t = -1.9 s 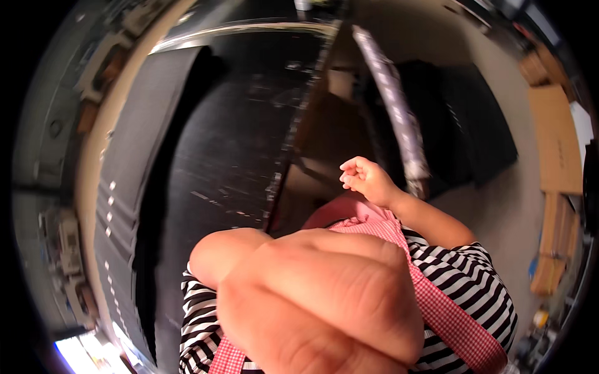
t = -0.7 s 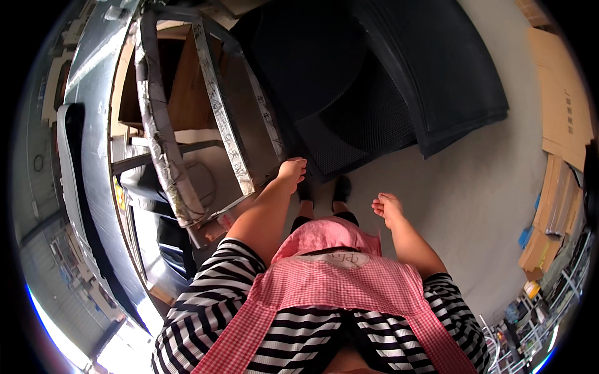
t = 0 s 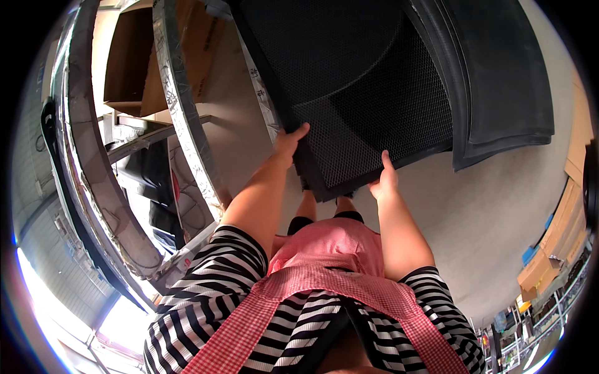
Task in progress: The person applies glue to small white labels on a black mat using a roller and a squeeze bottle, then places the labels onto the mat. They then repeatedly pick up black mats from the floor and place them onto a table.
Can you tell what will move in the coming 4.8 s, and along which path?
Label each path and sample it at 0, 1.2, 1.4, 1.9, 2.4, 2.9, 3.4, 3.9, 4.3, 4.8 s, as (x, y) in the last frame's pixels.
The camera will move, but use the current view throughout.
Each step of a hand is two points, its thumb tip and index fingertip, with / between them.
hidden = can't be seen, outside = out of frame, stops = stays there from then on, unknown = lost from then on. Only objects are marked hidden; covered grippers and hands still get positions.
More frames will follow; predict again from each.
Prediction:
stack of black mats: (346, 84) (413, 66) hidden hidden hidden (106, 293) (129, 273) (139, 278) (135, 295) (157, 318)
left hand: (306, 123)/(296, 127) (405, 58)/(382, 43) unknown
right hand: (388, 152)/(377, 156) (471, 178)/(455, 152) (556, 257)/(550, 215) unknown

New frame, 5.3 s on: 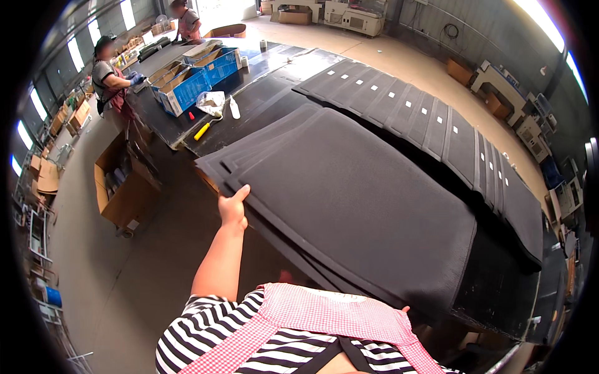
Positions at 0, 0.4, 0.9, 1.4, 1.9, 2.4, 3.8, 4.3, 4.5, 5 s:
stack of black mats: (351, 201) (339, 191) (332, 186) (357, 195) (343, 187) (361, 206) (350, 206) (363, 206) (363, 204) (359, 217)
left hand: (254, 182)/(243, 174) (241, 183)/(225, 187) (239, 178)/(230, 173) (239, 128)/(247, 130) (232, 169)/(242, 175) (255, 191)/(251, 185) (250, 186)/(242, 183) (240, 180)/(242, 188) (243, 180)/(246, 189) (240, 201)/(244, 208)
right hand: (400, 300)/(382, 303) (394, 299)/(383, 303) (390, 301)/(388, 301) (411, 319)/(405, 314) (424, 300)/(419, 298) (428, 318)/(421, 311) (389, 335)/(381, 315) (372, 308)/(364, 284) (370, 309)/(363, 289) (387, 344)/(384, 332)

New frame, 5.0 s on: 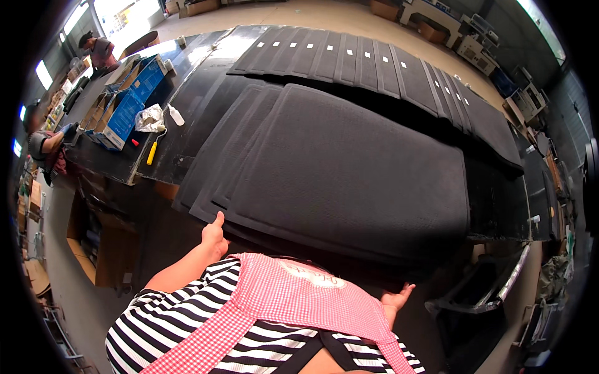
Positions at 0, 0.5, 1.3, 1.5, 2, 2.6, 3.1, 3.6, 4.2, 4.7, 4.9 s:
stack of black mats: (342, 178) (356, 188) (358, 162) (354, 167) (354, 165) (352, 177) (361, 169) (378, 175) (361, 175) (379, 169) (368, 172)
left hand: (219, 210)/(226, 215) (216, 206)/(229, 210) (239, 201)/(249, 205) (243, 205)/(249, 211) (241, 207)/(246, 220) (246, 210)/(229, 213) (244, 207)/(246, 206) (237, 196)/(240, 195) (247, 206)/(248, 199) (241, 194)/(238, 193) (228, 173)/(232, 168)
right hand: (415, 284)/(407, 274) (432, 265)/(422, 265) (458, 245)/(452, 239) (449, 248)/(442, 244) (448, 247)/(439, 245) (449, 248)/(449, 257) (446, 253)/(440, 252) (449, 251)/(440, 258) (458, 247)/(451, 248) (441, 252)/(443, 259) (441, 254)/(456, 259)

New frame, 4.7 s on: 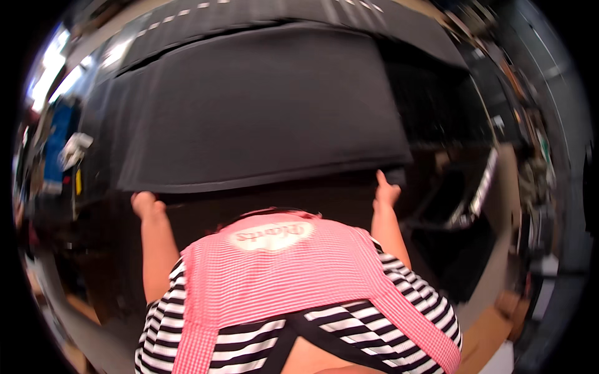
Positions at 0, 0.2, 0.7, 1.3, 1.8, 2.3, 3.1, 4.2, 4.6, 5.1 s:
stack of black mats: (262, 103) (267, 110) (279, 108) (259, 116) (247, 111) (250, 115) (248, 117) (247, 123) (257, 121) (255, 123)
left hand: (144, 183)/(143, 182) (128, 169)/(131, 162) (129, 167)/(134, 158) (146, 182)/(149, 177) (151, 184)/(151, 178) (157, 186)/(162, 179) (166, 200)/(168, 193) (157, 193)/(166, 200) (170, 191)/(178, 198) (179, 191)/(185, 198)
right hand: (377, 172)/(385, 180) (376, 174)/(398, 176) (400, 143)/(394, 145) (390, 175)/(382, 178) (404, 167)/(400, 172) (422, 153)/(414, 157) (416, 157)/(406, 160) (415, 164)/(409, 170) (425, 156)/(421, 164) (419, 162)/(413, 166)

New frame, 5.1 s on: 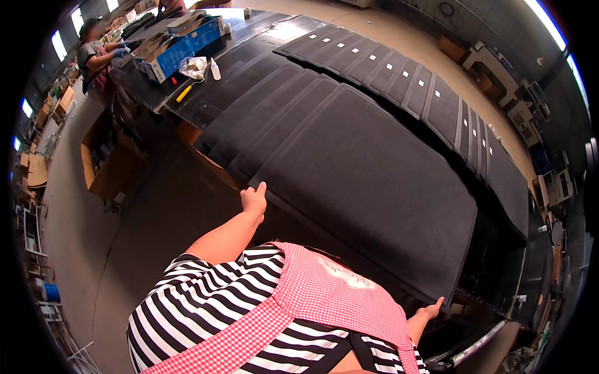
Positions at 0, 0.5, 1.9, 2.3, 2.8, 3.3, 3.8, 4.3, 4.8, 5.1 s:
stack of black mats: (351, 182) (357, 177) (421, 212) stops
stack of black mats: hidden hidden (425, 373) (425, 373) (425, 373) (425, 373) outside outside outside outside
left hand: (261, 182)/(259, 191) (258, 181)/(249, 183) (346, 259)/(347, 255) (387, 352)/(387, 347) (388, 370)/(384, 368) (391, 349)/(384, 345) (405, 356)/(401, 354) outside outside unknown
right hand: (444, 297)/(437, 298) (426, 289)/(419, 279) (365, 337)/(360, 335) outside outside outside outside outside outside unknown

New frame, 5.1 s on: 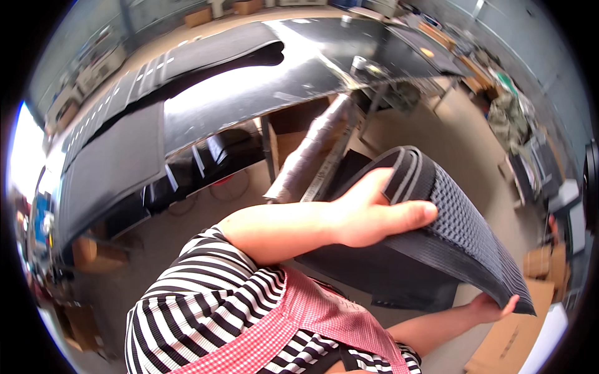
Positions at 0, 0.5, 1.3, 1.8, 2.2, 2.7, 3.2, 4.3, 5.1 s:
stack of black mats: (426, 238) (365, 160) (89, 155) (96, 160) (103, 157) (82, 173) (95, 172) (92, 181) (92, 178)
left hand: (427, 212)/(431, 204) (109, 193)/(130, 189) (82, 219)/(84, 220) (78, 220)/(84, 218) (85, 217)/(90, 213) (56, 199)/(55, 194) (84, 227)/(85, 224) (79, 229)/(80, 231) (73, 219)/(77, 217)

